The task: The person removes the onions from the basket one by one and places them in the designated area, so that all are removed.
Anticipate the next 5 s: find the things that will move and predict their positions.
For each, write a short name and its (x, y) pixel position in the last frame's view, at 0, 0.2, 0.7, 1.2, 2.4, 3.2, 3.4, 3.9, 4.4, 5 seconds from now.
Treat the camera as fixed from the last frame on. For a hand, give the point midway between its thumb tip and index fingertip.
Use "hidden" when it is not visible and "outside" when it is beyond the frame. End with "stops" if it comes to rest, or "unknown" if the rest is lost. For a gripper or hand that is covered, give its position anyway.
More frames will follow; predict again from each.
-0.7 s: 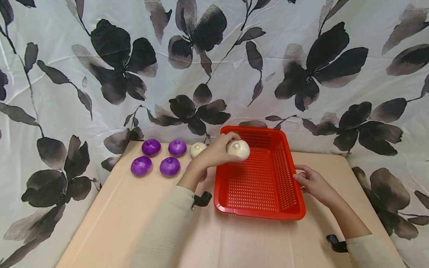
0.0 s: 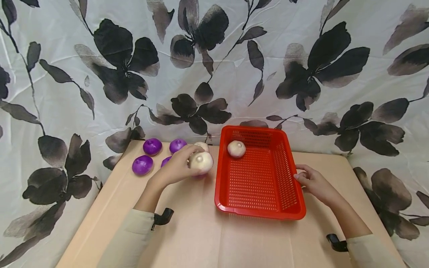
white onion: (201, 162) (195, 169) (188, 183) (186, 189) (189, 193) stops
left hand: (203, 163) (196, 168) (187, 184) (185, 190) (185, 192) (183, 186) (185, 176) (214, 148) (238, 131) (245, 135)

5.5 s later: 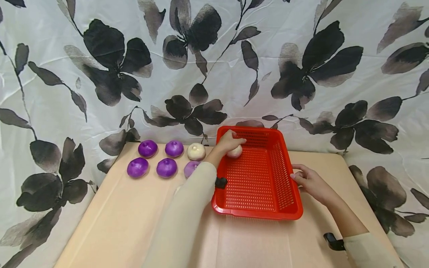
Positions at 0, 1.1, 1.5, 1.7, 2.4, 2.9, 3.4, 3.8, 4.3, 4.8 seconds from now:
white onion: (233, 150) (238, 153) (239, 155) (239, 155) (241, 149) (241, 138) (228, 128) (204, 132) (178, 147) (163, 167)
left hand: (240, 137) (242, 151) (242, 154) (242, 154) (244, 148) (243, 136) (231, 127) (206, 132) (178, 146) (162, 167)

